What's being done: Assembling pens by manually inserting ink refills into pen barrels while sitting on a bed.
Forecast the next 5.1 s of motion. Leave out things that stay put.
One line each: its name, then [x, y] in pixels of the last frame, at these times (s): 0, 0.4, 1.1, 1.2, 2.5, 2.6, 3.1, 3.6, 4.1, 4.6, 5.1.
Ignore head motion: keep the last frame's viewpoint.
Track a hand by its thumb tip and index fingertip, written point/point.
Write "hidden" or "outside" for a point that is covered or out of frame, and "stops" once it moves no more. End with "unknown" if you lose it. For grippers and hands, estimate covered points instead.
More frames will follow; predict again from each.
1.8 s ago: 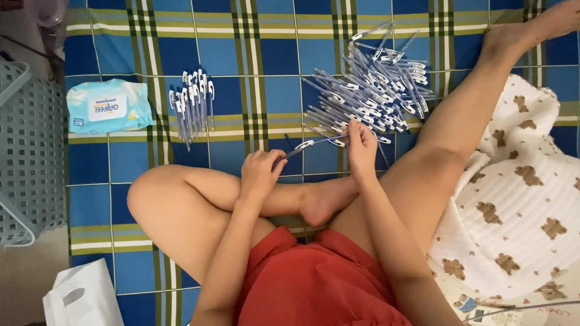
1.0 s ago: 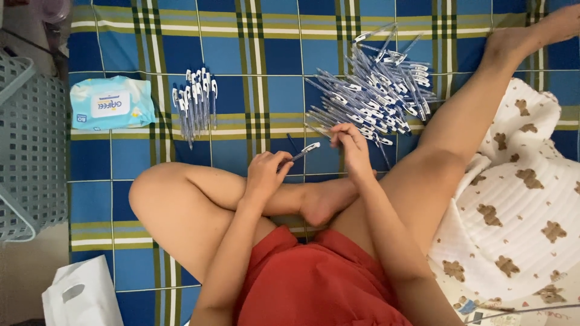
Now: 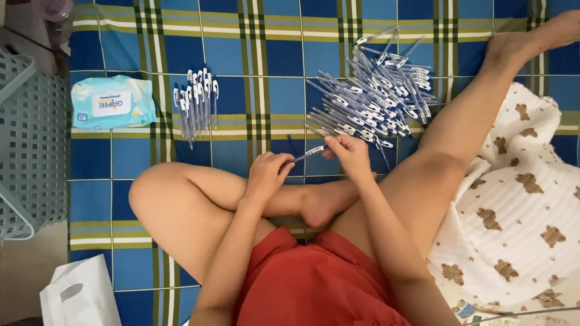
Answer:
clear pen with white clip: [306, 154] [330, 141] hidden hidden hidden hidden hidden hidden hidden hidden hidden
clear pen with white clip: [216, 100] [216, 100] [219, 98] [247, 107] [296, 148] [297, 147] [285, 143] [280, 140] [282, 144] [289, 151] [290, 151]
left hand: [292, 164]/[293, 160] [275, 133]/[265, 128] [220, 111]/[218, 109] [245, 122]/[243, 117] [295, 144]/[296, 148] [294, 142]/[296, 147] [280, 144]/[282, 142] [272, 146]/[277, 140] [280, 154]/[283, 144] [279, 155]/[286, 149] [280, 156]/[287, 149]
right hand: [324, 137]/[324, 149] [330, 136]/[330, 138] [349, 129]/[351, 122] [340, 132]/[337, 129] [323, 131]/[311, 139] [323, 131]/[312, 140] [331, 136]/[327, 132] [333, 136]/[332, 131] [342, 133]/[338, 128] stops

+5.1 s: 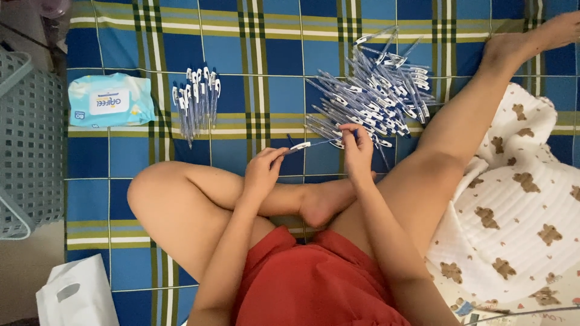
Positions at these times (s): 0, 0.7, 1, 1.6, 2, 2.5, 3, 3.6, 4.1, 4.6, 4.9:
clear pen with white clip: [291, 150] [297, 153] [297, 150] [302, 154] [301, 153] [305, 157] hidden hidden hidden hidden hidden
clear pen with white clip: [217, 98] [217, 98] [217, 98] [217, 98] [217, 98] [217, 98] [216, 97] [268, 122] [308, 154] [309, 157] [307, 145]
left hand: [281, 156]/[288, 149] [288, 159]/[295, 152] [288, 159]/[296, 153] [291, 162]/[298, 155] [291, 162]/[299, 155] [292, 164]/[301, 158] [223, 112]/[219, 103] [268, 135]/[267, 129] [305, 167]/[305, 161] [302, 165]/[308, 162] [299, 153]/[302, 148]
right hand: [345, 133]/[338, 127] [318, 142]/[326, 124] [331, 133]/[324, 132] [331, 132]/[333, 127] [332, 131]/[333, 127] [315, 144]/[319, 159] [354, 132]/[361, 129] [323, 138]/[322, 136] [320, 134]/[319, 139] [357, 118]/[347, 119] [338, 127]/[332, 136]

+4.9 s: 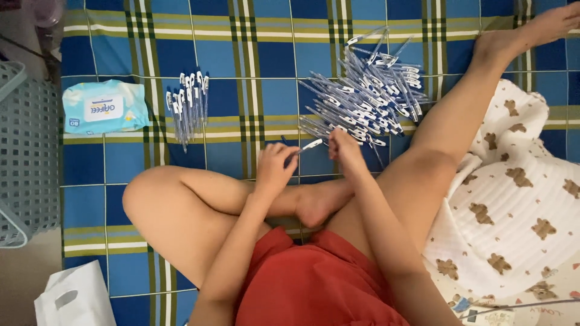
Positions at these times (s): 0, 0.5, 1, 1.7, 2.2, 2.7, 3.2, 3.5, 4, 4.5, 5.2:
clear pen with white clip: [304, 149] [300, 139] [287, 141] [282, 145] [288, 150] [294, 154] [295, 153] [295, 153] [299, 154] hidden hidden
clear pen with white clip: hidden hidden hidden hidden hidden hidden [183, 130] [183, 130] [183, 130] [183, 130] [229, 117]
left hand: [296, 156]/[300, 151] [292, 133]/[295, 136] [276, 143]/[279, 140] [278, 152]/[281, 147] [282, 155]/[286, 151] [284, 157]/[289, 154] [287, 157]/[293, 154] [288, 158]/[293, 153] [290, 159]/[295, 156] [233, 118]/[230, 115] [232, 124]/[228, 115]
right hand: [334, 129]/[329, 139] [326, 126]/[312, 134] [341, 122]/[334, 132] [341, 122]/[335, 133] [346, 121]/[336, 133] [331, 129]/[326, 139] [330, 133]/[321, 128] [330, 130]/[322, 127] [312, 140]/[312, 147] [340, 130]/[343, 132] [327, 134]/[327, 136]

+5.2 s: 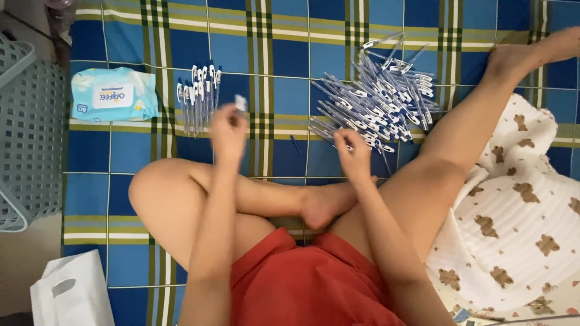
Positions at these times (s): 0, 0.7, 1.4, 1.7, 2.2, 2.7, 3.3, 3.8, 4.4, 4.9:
clear pen with white clip: [238, 110] [310, 159] [307, 153] [304, 140] [295, 137] [284, 147] [274, 129] [302, 136] [299, 146] [299, 149]
thin ink refill: hidden hidden hidden hidden [317, 139] [325, 137] [319, 153] [335, 143] [327, 140] [325, 143]
left hand: [240, 118]/[237, 109] [308, 163]/[311, 154] [303, 153]/[314, 147] [300, 142]/[311, 142] [290, 140]/[301, 136] [281, 148]/[291, 138] [268, 128]/[272, 133] [307, 138]/[303, 134] [309, 147]/[305, 146] [308, 150]/[305, 149]
right hand: [336, 134]/[336, 136] [328, 133]/[319, 134] [329, 139]/[325, 137] [322, 133]/[311, 139] [330, 135]/[326, 132] [335, 134]/[333, 128] [328, 140]/[322, 136] [345, 130]/[342, 126] [344, 131]/[347, 121] [337, 135]/[338, 125]

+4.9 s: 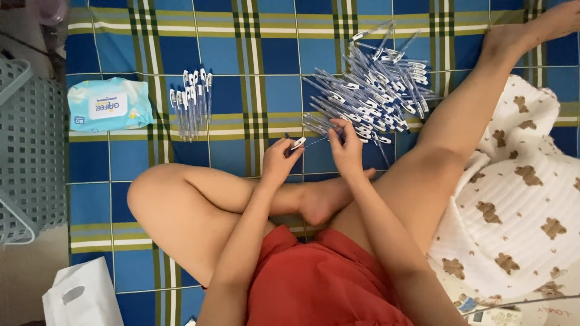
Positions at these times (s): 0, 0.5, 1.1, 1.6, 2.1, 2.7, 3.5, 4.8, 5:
clear pen with white clip: [293, 148] [295, 148] [293, 139] [302, 149] [305, 150] [304, 148] [305, 148] [308, 148] hidden
left hand: [303, 149]/[300, 147] [306, 150]/[300, 148] [294, 136]/[301, 134] [303, 146]/[310, 145] [306, 150]/[312, 147] [304, 145]/[311, 141] [304, 145]/[311, 141] [309, 148]/[314, 144] [274, 123]/[275, 115]
right hand: [331, 131]/[331, 121] [322, 133]/[321, 126] [338, 127]/[337, 120] [348, 124]/[348, 114] [323, 138]/[327, 122] [338, 125]/[333, 130] [332, 125]/[334, 123] [314, 142]/[314, 138] [345, 124]/[347, 118]

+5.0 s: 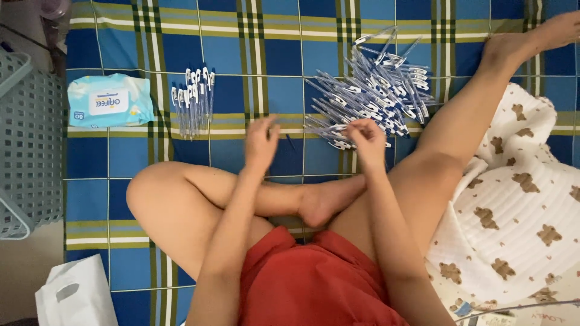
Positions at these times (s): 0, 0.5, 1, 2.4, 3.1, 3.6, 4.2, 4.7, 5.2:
clear pen with white clip: [211, 94] [220, 94] [309, 143] [315, 154] [317, 156] [317, 157] [310, 154] [290, 144] [280, 138]
left hand: [275, 125]/[276, 118] [226, 111]/[213, 101] [300, 159]/[300, 152] [306, 159]/[311, 163] [308, 164]/[312, 163] [307, 163]/[312, 162] [303, 159]/[304, 155] [286, 140]/[286, 140] [273, 137]/[273, 135]
right hand: [346, 128]/[348, 123] [346, 129]/[348, 124] [325, 130]/[322, 131] [376, 119]/[366, 113] [369, 115]/[369, 121] [379, 113]/[375, 117] [360, 127]/[356, 123] [327, 128]/[310, 137] [314, 143]/[310, 145]

